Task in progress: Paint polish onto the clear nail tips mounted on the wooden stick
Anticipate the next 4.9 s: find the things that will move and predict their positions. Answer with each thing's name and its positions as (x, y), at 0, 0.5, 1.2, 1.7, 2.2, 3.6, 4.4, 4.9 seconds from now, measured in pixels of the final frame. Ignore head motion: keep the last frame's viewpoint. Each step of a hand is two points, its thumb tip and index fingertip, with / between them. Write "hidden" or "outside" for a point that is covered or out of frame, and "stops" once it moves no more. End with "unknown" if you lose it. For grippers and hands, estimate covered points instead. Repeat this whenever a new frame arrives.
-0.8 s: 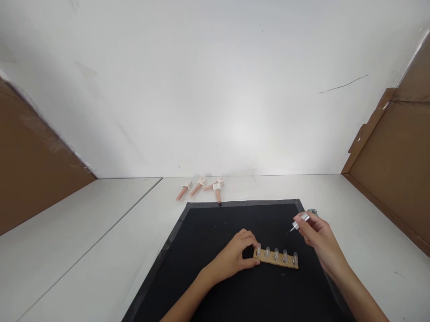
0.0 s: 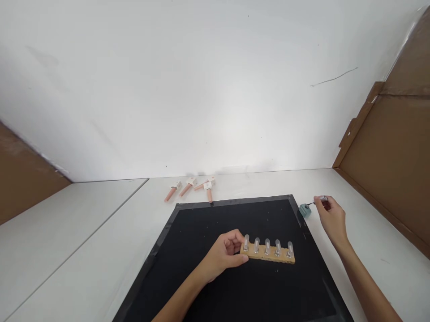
wooden stick with clear nail tips: (268, 252) (266, 249) (264, 249) (250, 251) (225, 266) (267, 250) (265, 254) (265, 256)
nail polish brush with silver cap: (320, 199) (327, 198) (270, 221) (281, 212) (265, 228) (288, 213) (263, 234) (264, 238)
left hand: (251, 259)/(242, 248) (249, 258)/(239, 248) (244, 260)/(236, 250) (235, 227)/(244, 231) (243, 235)/(247, 249) (250, 254)/(256, 243) (253, 260)/(259, 249) (255, 261)/(260, 251)
right hand: (314, 196)/(315, 203) (317, 194)/(319, 201) (265, 220)/(265, 220) (280, 203)/(276, 211) (263, 212)/(261, 225) (289, 207)/(282, 213) (260, 233)/(256, 236) (260, 234)/(259, 240)

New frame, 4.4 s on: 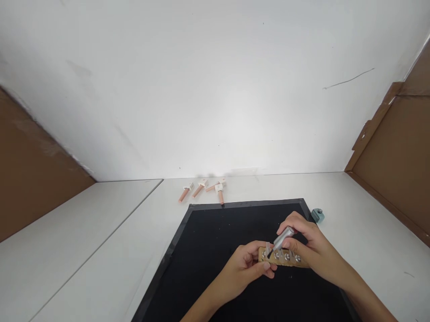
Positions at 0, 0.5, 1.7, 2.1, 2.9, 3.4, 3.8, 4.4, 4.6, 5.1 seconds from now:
wooden stick with clear nail tips: (284, 258) (284, 259) (279, 244) (280, 245) (279, 245) (278, 245) (278, 249) (275, 253) stops
nail polish brush with silver cap: (283, 238) (285, 241) (310, 216) (303, 221) (297, 221) (291, 228) (296, 236) (289, 249) (289, 244) (289, 245)
left hand: (274, 263)/(278, 253) (276, 264)/(278, 254) (268, 250)/(270, 240) (270, 254)/(271, 241) (269, 252)/(271, 240) (268, 252)/(270, 241) (267, 258)/(272, 245) (270, 262)/(275, 250) stops
right hand: (280, 236)/(276, 239) (283, 238)/(280, 244) (311, 215)/(304, 211) (302, 216)/(295, 218) (299, 225)/(292, 231) (289, 224)/(288, 228) (290, 235)/(287, 238) (279, 250)/(280, 259) (281, 246)/(281, 251) (279, 244)/(281, 252)

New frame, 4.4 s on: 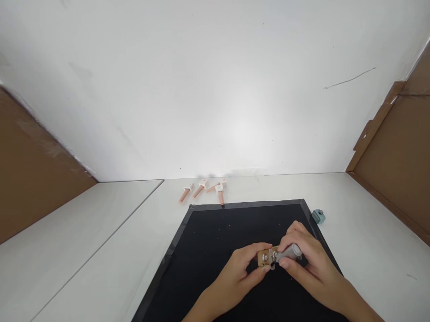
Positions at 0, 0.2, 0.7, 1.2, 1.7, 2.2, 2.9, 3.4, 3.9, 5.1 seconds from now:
nail polish brush with silver cap: (289, 253) (289, 248) (289, 249) (290, 248) (292, 248) (290, 251) (291, 255) (290, 254) (291, 256) (293, 242)
right hand: (278, 254)/(280, 263) (281, 250)/(281, 255) (279, 248)/(281, 256) (281, 245)/(283, 256) (284, 243)/(285, 254) (281, 248)/(283, 259) (279, 255)/(283, 265) (277, 253)/(283, 263) (277, 254)/(284, 266) (284, 242)/(284, 247)

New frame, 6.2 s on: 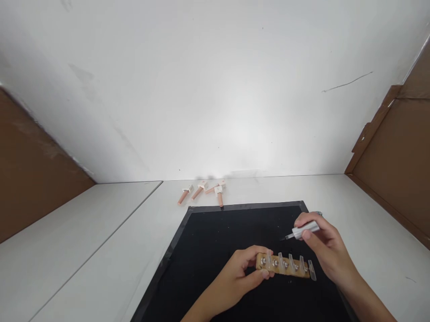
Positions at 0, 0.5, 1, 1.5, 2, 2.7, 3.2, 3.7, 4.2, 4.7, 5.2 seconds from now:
wooden stick with clear nail tips: (285, 266) (289, 272) (288, 272) (289, 267) (294, 283) (293, 283) (295, 283) (294, 283) (294, 285) (296, 288) (295, 290)
nail polish brush with silver cap: (304, 230) (307, 226) (303, 229) (308, 239) (289, 251) (291, 248) (290, 248) (294, 240) (294, 248) (288, 255) (292, 244)
left hand: (271, 269)/(275, 258) (266, 267)/(274, 260) (273, 271)/(277, 260) (272, 267)/(277, 256) (273, 278)/(278, 270) (272, 279)/(277, 271) (274, 282)/(279, 274) (274, 281)/(280, 272) (271, 281)/(277, 272) (273, 284)/(277, 275) (273, 284)/(277, 277)
right hand: (300, 229)/(296, 230) (308, 214)/(301, 224) (300, 228)/(297, 230) (312, 241)/(301, 237) (286, 252)/(283, 250) (284, 248)/(283, 249) (284, 248)/(282, 249) (290, 241)/(287, 244) (289, 247)/(285, 248) (286, 254)/(282, 253) (288, 246)/(284, 248)

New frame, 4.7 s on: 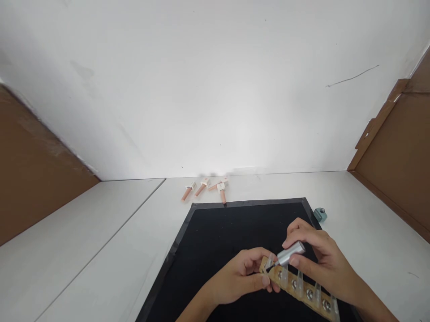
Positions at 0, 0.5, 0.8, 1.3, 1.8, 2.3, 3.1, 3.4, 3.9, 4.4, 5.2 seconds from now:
wooden stick with clear nail tips: (296, 285) (296, 288) (297, 288) (296, 287) (296, 287) (297, 288) (297, 295) (296, 297) (295, 294) (292, 285) (292, 283)
nail polish brush with silver cap: (290, 254) (293, 244) (291, 246) (294, 254) (293, 242) (299, 247) (296, 247) (295, 239) (295, 240) (295, 236) (294, 239)
left hand: (274, 282)/(279, 273) (274, 282)/(278, 275) (273, 283)/(279, 275) (273, 282)/(279, 273) (273, 282)/(280, 272) (271, 284)/(282, 273) (272, 290)/(285, 278) (272, 292)/(286, 279) (269, 285)/(281, 278) (270, 275)/(277, 271) (278, 277)/(283, 275)
right hand: (287, 254)/(284, 253) (289, 245)/(285, 247) (288, 247)/(285, 248) (292, 251)/(285, 252) (293, 242)/(287, 243) (296, 246)/(294, 252) (291, 244)/(290, 252) (289, 236)/(288, 244) (294, 240)/(292, 247) (290, 233)/(290, 235) (286, 233)/(289, 243)

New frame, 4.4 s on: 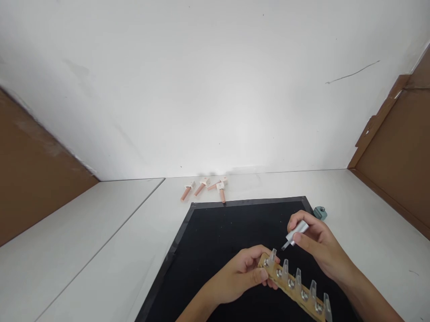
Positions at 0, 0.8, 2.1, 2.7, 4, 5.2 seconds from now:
wooden stick with clear nail tips: (293, 284) (293, 282) (290, 279) (290, 280) (285, 275) (276, 260)
nail polish brush with silver cap: (296, 233) (294, 237) (297, 238) (295, 231) (300, 232) (298, 246)
left hand: (270, 273)/(278, 270) (278, 275)/(283, 274) (280, 279)/(281, 274) (281, 279)/(280, 275) (276, 277)/(276, 273) (278, 271)/(276, 262)
right hand: (290, 231)/(290, 233) (287, 231)/(289, 241) (284, 233)/(292, 244) (284, 229)/(292, 240) (290, 222)/(296, 235) (283, 239)/(294, 250)

